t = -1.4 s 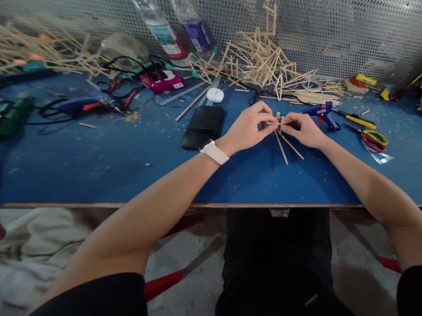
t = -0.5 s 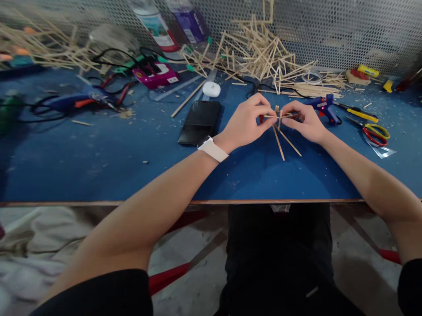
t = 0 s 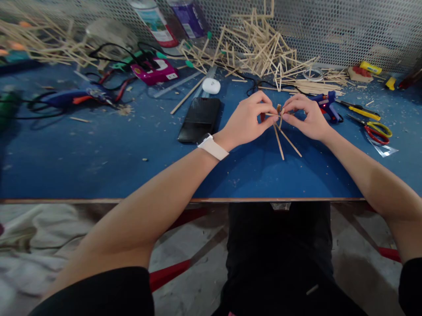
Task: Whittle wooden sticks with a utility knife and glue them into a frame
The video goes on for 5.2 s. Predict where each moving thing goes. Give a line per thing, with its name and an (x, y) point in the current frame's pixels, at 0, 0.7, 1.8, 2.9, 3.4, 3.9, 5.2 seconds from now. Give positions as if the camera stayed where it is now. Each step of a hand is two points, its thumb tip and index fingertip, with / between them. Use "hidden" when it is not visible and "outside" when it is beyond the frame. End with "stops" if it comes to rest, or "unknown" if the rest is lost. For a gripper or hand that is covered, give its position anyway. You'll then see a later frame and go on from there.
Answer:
left hand: (276, 117)/(276, 119) (276, 119)/(278, 121) (283, 113)/(277, 117) (282, 114)/(276, 119) stops
right hand: (279, 119)/(281, 117) (276, 119)/(283, 120) (277, 122)/(276, 106) (278, 120)/(279, 105) (275, 121)/(279, 106) (278, 120)/(280, 106) (276, 115)/(283, 110)

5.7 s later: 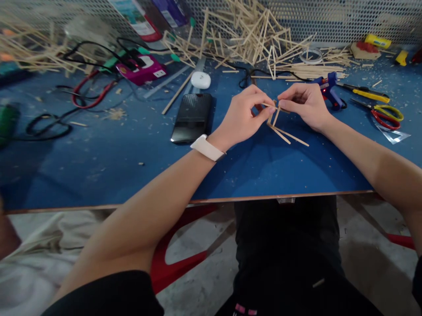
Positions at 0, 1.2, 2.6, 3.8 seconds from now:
left hand: (279, 108)/(274, 112) (273, 109)/(275, 113) (277, 119)/(272, 116) (208, 103)/(189, 88)

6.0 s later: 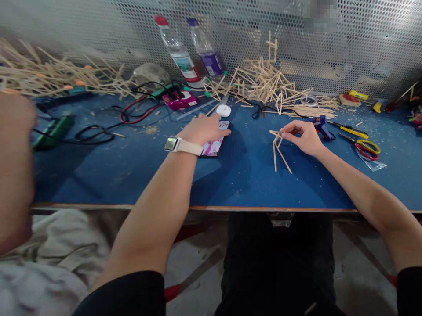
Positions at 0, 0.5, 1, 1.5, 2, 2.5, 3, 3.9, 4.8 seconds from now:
small glued wooden stick frame: (277, 145) (277, 145) (284, 141) (283, 142) (284, 140) stops
left hand: (233, 129)/(219, 117) (265, 127)/(269, 121) (275, 135)/(280, 129) (276, 137)/(282, 130) (281, 138)/(284, 135) (282, 137)/(283, 135) (281, 135)/(282, 135) (280, 138)/(283, 134) (281, 134)/(282, 135)
right hand: (278, 135)/(281, 134) (279, 134)/(281, 134) (285, 132)/(282, 129) (287, 137)/(283, 131) (293, 140)/(287, 132) (290, 135)/(287, 136) (294, 127)/(290, 128) (300, 122)/(297, 114) (289, 136)/(287, 134)

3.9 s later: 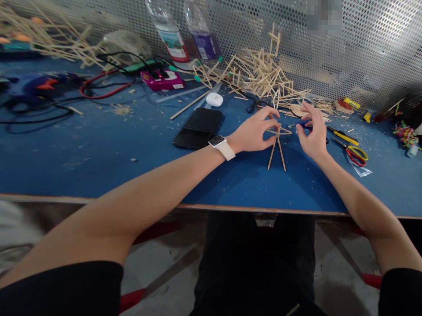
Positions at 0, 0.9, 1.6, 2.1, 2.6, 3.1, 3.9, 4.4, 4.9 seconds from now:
left hand: (273, 137)/(278, 134) (276, 134)/(276, 134) (281, 131)/(280, 131) (284, 131)/(284, 131) (285, 130)/(284, 131) (285, 131)/(284, 130) stops
right hand: (296, 124)/(294, 115) (283, 136)/(281, 134) (283, 135)/(284, 134) (286, 135)/(285, 133) (288, 133)/(286, 132) (286, 134)/(286, 131) (287, 134)/(287, 131) (284, 134)/(287, 130) (282, 137)/(287, 131)

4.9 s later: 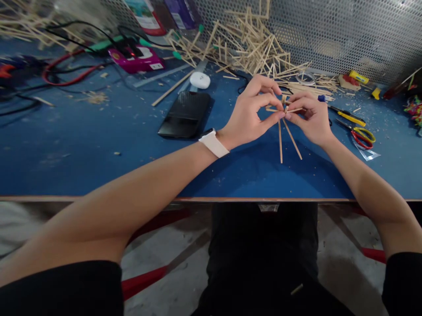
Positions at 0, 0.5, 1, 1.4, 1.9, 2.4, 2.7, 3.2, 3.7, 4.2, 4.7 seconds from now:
left hand: (285, 114)/(280, 112) (282, 113)/(278, 111) (281, 111)/(279, 110) (281, 110)/(280, 109) (281, 109)/(280, 107) (282, 112)/(280, 108) (284, 118)/(278, 114) (283, 118)/(279, 110) (287, 123)/(281, 120) (284, 112)/(283, 110) (281, 111)/(275, 103)
right hand: (279, 119)/(286, 113) (281, 118)/(283, 112) (281, 114)/(283, 110) (278, 114)/(284, 111) (281, 113)/(284, 109) (285, 112)/(282, 110) (286, 114)/(281, 111) (288, 112)/(283, 108) (291, 118)/(281, 114) (286, 112)/(282, 108) (285, 110)/(283, 111)

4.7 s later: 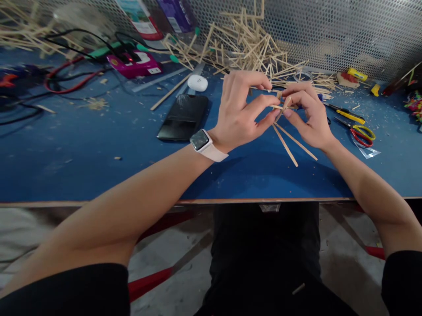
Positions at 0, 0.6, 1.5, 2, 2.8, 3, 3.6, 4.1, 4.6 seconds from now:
left hand: (278, 111)/(272, 103) (279, 116)/(275, 107) (280, 118)/(283, 111) (281, 115)/(276, 110) (281, 114)/(278, 108) (282, 114)/(278, 111) (279, 110)/(280, 107) (284, 112)/(277, 106) (283, 112)/(277, 110)

